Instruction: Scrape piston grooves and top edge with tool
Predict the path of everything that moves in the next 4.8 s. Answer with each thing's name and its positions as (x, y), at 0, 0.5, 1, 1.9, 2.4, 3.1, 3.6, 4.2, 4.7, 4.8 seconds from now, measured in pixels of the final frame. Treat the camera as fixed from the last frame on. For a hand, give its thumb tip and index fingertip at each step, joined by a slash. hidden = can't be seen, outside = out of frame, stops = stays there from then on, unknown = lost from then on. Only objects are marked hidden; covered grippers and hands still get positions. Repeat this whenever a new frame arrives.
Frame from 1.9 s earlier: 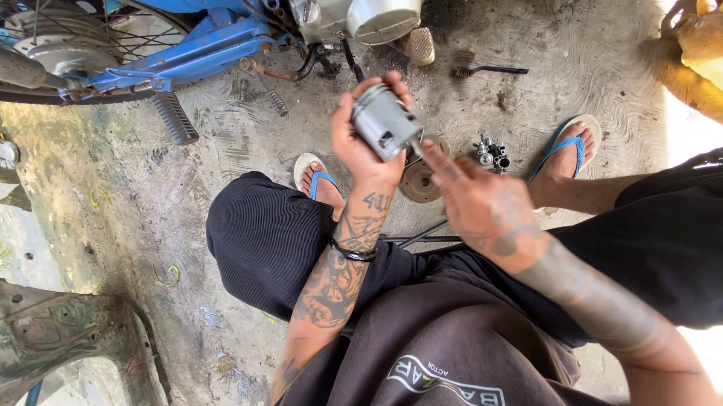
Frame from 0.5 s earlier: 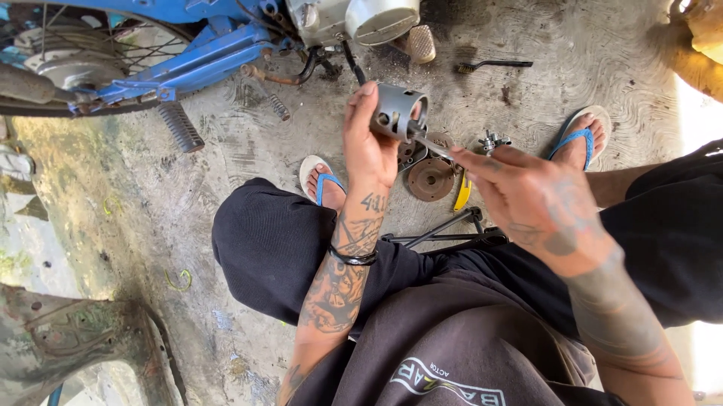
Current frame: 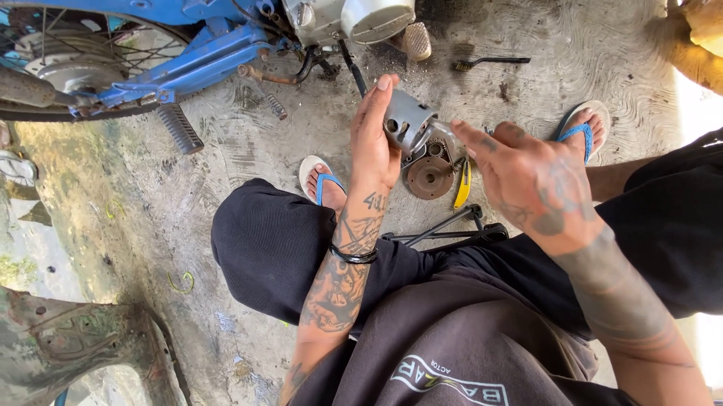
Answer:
grey metal piston: (408, 122) (399, 119) (390, 118) (376, 123) (376, 125) (380, 120) (364, 122) (343, 114) (331, 87) (330, 82)
metal wire brush with blue handle: (452, 135) (449, 140) (448, 136) (443, 178) (435, 181) (422, 180) (423, 164) (394, 141) (396, 111) (399, 106)
left hand: (385, 84)/(397, 80) (376, 81)/(385, 90) (360, 82)/(366, 81) (348, 106)/(355, 81) (346, 112)/(358, 87) (356, 106)/(357, 87) (339, 103)/(350, 80) (313, 95)/(328, 77) (295, 67)/(318, 54) (291, 62)/(315, 44)
right hand: (475, 149)/(456, 126) (474, 163)/(459, 133) (485, 162)/(463, 135) (471, 196)/(450, 191) (457, 188)/(440, 197) (442, 196)/(437, 211) (444, 168)/(446, 196) (415, 146)/(409, 162) (416, 108)/(411, 128) (424, 105)/(412, 120)

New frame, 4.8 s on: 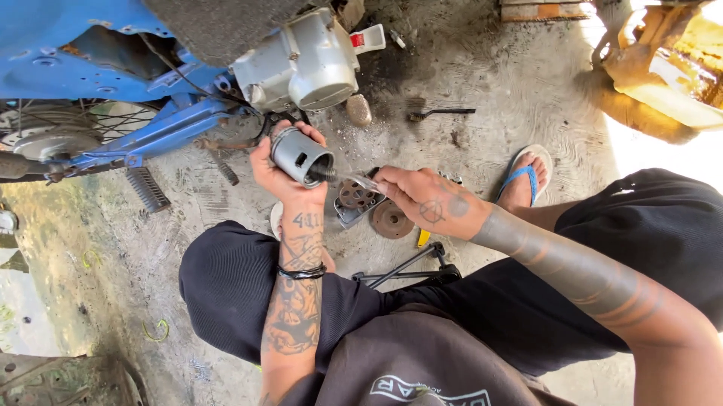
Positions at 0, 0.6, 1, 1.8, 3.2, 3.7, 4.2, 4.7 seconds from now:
grey metal piston: (302, 157) (310, 148) (344, 121) (356, 164) (379, 159) (373, 163) (372, 165) (374, 174)
metal wire brush with blue handle: (363, 182) (379, 195) (450, 71) (410, 161) (461, 115) (438, 135) (414, 139) (419, 139)
left hand: (265, 142)/(287, 125) (281, 119)/(304, 117) (315, 116)/(312, 91) (330, 150)/(353, 125) (395, 178)/(361, 127) (356, 178)/(363, 132) (346, 165)/(359, 145) (344, 166)/(366, 150)
right hand: (384, 182)/(376, 192) (409, 188)/(403, 199) (481, 108)/(464, 117) (400, 175)/(428, 156) (452, 110)/(491, 106) (457, 124)/(443, 119) (431, 133)/(432, 134) (436, 129)/(432, 133)

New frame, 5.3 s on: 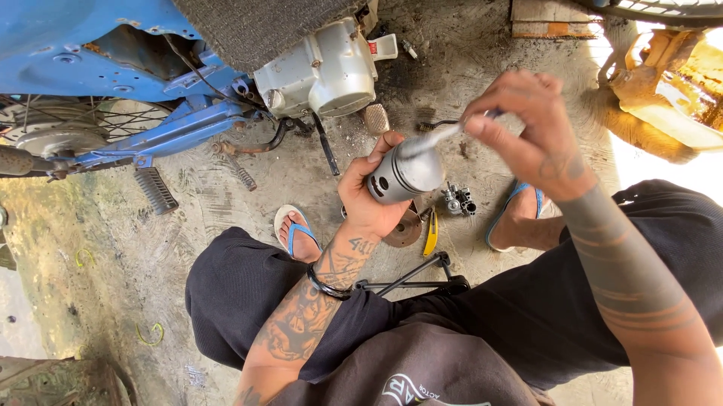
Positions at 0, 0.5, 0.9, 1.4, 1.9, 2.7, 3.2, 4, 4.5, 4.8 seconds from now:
grey metal piston: (404, 173) (402, 168) (404, 179) (407, 184) (406, 184) (397, 185) (399, 186) (406, 193) stops
metal wire brush with blue handle: (446, 132) (450, 145) (452, 167) (468, 155) (478, 143) (462, 183) (491, 146) (503, 141) (461, 192) (481, 168)
left hand: (375, 158)/(399, 143) (377, 143)/(401, 137) (384, 153)/(407, 149) (387, 156)/(409, 153) (385, 155)/(410, 153) (377, 157)/(401, 155) (378, 158)/(404, 159) (387, 161)/(414, 163) (391, 162)/(418, 164) (393, 163)/(420, 165)
right hand: (468, 125)/(465, 124) (468, 147)/(466, 128) (455, 173)/(453, 155) (466, 168)/(466, 145) (491, 141)/(494, 123) (458, 197)/(464, 168) (492, 154)/(494, 129) (507, 149)/(509, 124) (455, 208)/(461, 175) (486, 180)/(484, 149)

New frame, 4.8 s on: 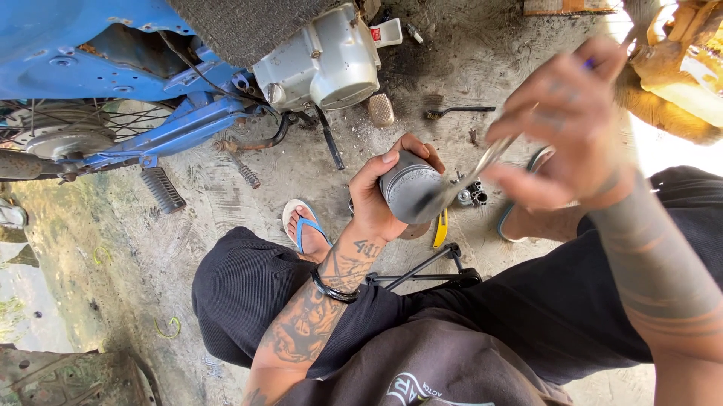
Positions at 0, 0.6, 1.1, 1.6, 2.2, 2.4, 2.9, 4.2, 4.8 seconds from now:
grey metal piston: (412, 188) (420, 190) (422, 189) (421, 190) (423, 191) (427, 192) stops
metal wire brush with blue handle: (483, 161) (506, 132) (493, 152) (467, 176) (494, 147) (488, 148) (505, 133) (461, 185) (500, 139)
left hand: (393, 158)/(421, 159) (399, 158)/(428, 160) (403, 160)/(432, 161) (403, 159)/(432, 160) (405, 161)/(432, 164) (409, 161)/(435, 164) stops
right hand: (488, 174)/(487, 141) (511, 143)/(516, 114) (489, 172)/(496, 138) (466, 193)/(472, 155) (486, 166)/(497, 132) (488, 168)/(486, 131) (497, 148)/(510, 115) (455, 202)/(468, 164) (488, 161)/(503, 125)

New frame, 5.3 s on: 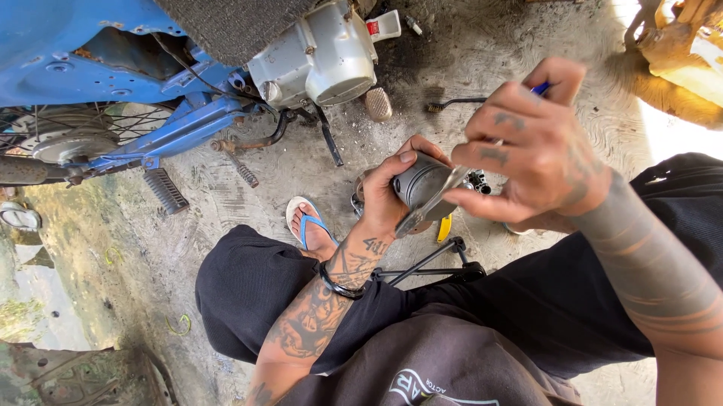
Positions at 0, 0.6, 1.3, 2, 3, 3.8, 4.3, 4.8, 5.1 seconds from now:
grey metal piston: (426, 187) (426, 187) (423, 187) (419, 184) (415, 183) (416, 183) (410, 176) stops
metal wire brush with blue handle: (454, 180) (507, 119) (506, 121) (469, 174) (504, 120) (488, 150) (472, 171) (522, 110) (506, 131)
left hand: (411, 156)/(436, 158) (406, 156)/(431, 156) (403, 156)/(430, 156) (400, 154)/(427, 154) (395, 151)/(422, 151) (396, 153)/(422, 153) (388, 145)/(415, 144) stops
right hand: (445, 200)/(460, 162) (504, 138)/(513, 102) (501, 141)/(515, 104) (466, 199)/(467, 160) (507, 133)/(509, 103) (486, 171)/(482, 138) (473, 196)/(478, 152) (520, 121)/(534, 93) (503, 155)/(501, 114)

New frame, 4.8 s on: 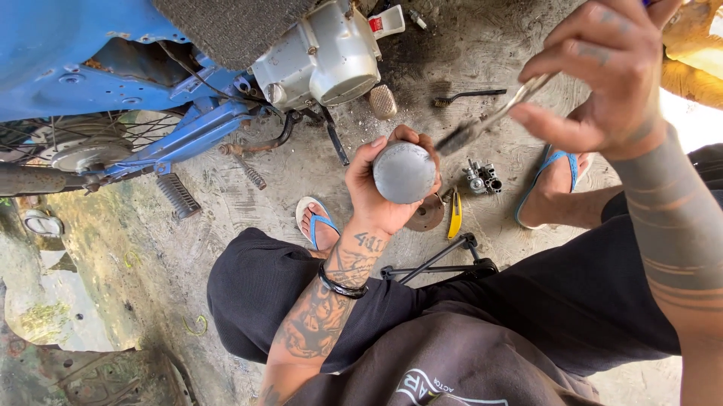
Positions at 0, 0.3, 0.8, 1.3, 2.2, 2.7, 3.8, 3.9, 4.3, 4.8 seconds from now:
grey metal piston: (404, 171) (406, 170) (405, 174) (412, 178) (423, 183) (427, 185) (433, 191) stops
metal wire brush with blue handle: (516, 100) (499, 122) (498, 139) (479, 161) (519, 116) (527, 114) (485, 165) (526, 108) (484, 165) (523, 109)
left hand: (383, 143)/(410, 142) (382, 140)/(408, 137) (384, 143)/(411, 144) (391, 147)/(420, 148) (405, 149)/(434, 153) (408, 150)/(439, 157) (415, 157)/(446, 162) stops
right hand: (513, 111)/(528, 82) (496, 147)/(494, 105) (501, 161)/(497, 119) (482, 185)/(477, 145) (513, 141)/(521, 99) (518, 137)/(528, 99) (484, 191)/(481, 150) (520, 126)/(531, 96) (479, 194)/(481, 148) (512, 133)/(533, 92)

